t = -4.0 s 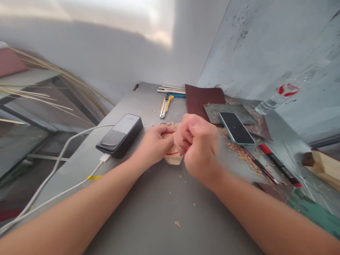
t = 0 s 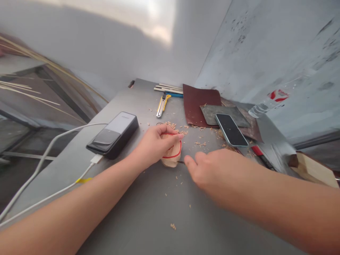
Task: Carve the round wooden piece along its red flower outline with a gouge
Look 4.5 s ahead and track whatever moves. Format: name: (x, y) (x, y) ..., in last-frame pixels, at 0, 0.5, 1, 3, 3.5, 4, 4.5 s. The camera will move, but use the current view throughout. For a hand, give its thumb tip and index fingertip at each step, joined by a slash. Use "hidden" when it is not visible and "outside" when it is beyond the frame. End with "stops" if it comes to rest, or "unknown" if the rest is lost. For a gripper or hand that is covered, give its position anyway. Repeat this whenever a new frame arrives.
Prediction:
round wooden piece with red flower outline: (172, 152) (172, 152) (172, 153) (178, 168) stops
wooden-handled carving gouge: (183, 162) (186, 162) (183, 168) (194, 175) (196, 174) (193, 174) (190, 176)
left hand: (187, 134)/(177, 138) (186, 135)/(177, 138) (186, 135)/(177, 140) (189, 144)/(184, 149) (190, 145)/(184, 149) (195, 145)/(186, 148) (191, 146)/(182, 153)
right hand: (217, 182)/(201, 179) (196, 161)/(210, 169) (216, 188)/(192, 172) (203, 178)/(219, 186) (224, 186)/(216, 189) (222, 185)/(216, 189) (222, 187)/(207, 184)

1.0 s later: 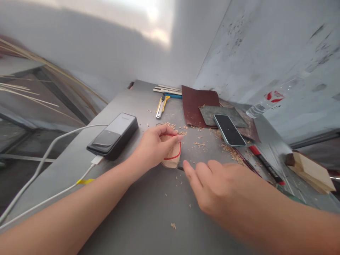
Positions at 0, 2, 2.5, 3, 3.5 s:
round wooden piece with red flower outline: (172, 154) (178, 168) stops
wooden-handled carving gouge: (182, 169) (193, 175) (195, 174) (192, 174) (189, 176)
left hand: (185, 136)/(177, 140) (188, 145)/(183, 149) (189, 145)/(183, 149) (194, 146)/(185, 148) (190, 146)/(181, 153)
right hand: (215, 187)/(191, 172) (202, 178)/(218, 185) (222, 185)/(215, 188) (221, 184)/(215, 188) (221, 186)/(206, 183)

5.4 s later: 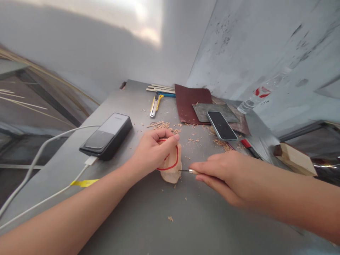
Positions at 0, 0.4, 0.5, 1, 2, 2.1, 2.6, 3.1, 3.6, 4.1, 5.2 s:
wooden-handled carving gouge: (193, 171) (190, 175) (189, 174) (188, 176) (190, 179) (190, 178) (190, 178) (190, 177) (189, 176) (188, 180) (195, 179)
left hand: (181, 135)/(174, 145) (183, 139)/(175, 148) (183, 140)/(175, 148) (183, 141)/(176, 149) (182, 141)/(174, 150) (183, 141)/(174, 149) (183, 140)/(174, 149) (184, 139)/(174, 148) (181, 138)/(175, 140) (176, 147)/(180, 136) (178, 133)/(177, 144)
right hand: (201, 176)/(202, 183) (195, 177)/(199, 185) (195, 177)/(194, 181) (193, 181)/(190, 183) (186, 178)/(193, 196) (187, 178)/(195, 196) (191, 180)/(192, 191) (191, 180)/(193, 191) (193, 180)/(185, 178) (190, 183)/(185, 188) (194, 181)/(189, 178)

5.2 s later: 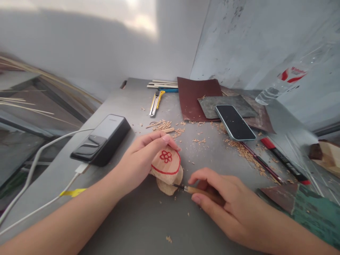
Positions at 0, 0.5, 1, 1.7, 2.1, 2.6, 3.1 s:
round wooden piece with red flower outline: (167, 167) (166, 167) (165, 168) (166, 171) (165, 173) (167, 174) (170, 175)
wooden-handled carving gouge: (199, 193) (201, 187) (194, 187) (192, 187) (198, 185) (207, 151) (215, 145)
left hand: (174, 135)/(175, 148) (170, 138)/(175, 148) (169, 143)/(177, 146) (173, 146)/(180, 159) (171, 142)/(178, 156) (175, 141)/(177, 156) (178, 143)/(180, 162)
right hand: (196, 196)/(191, 190) (199, 192)/(187, 183) (199, 193)/(184, 183) (200, 193)/(185, 179) (199, 183)/(188, 175) (190, 134)/(183, 149) (242, 106)/(206, 164)

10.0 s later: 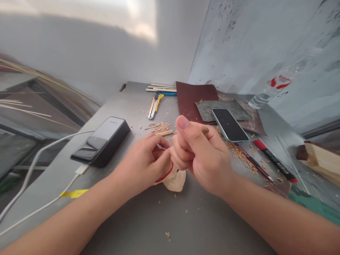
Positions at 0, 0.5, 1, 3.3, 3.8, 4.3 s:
wooden-handled carving gouge: (195, 137) (191, 139) (196, 144) (216, 143) (217, 143) (195, 133)
right hand: (177, 117)/(197, 155) (169, 123)/(192, 156) (194, 100)/(211, 140) (188, 118)/(215, 163) (184, 121)/(214, 162) (176, 116)/(196, 149)

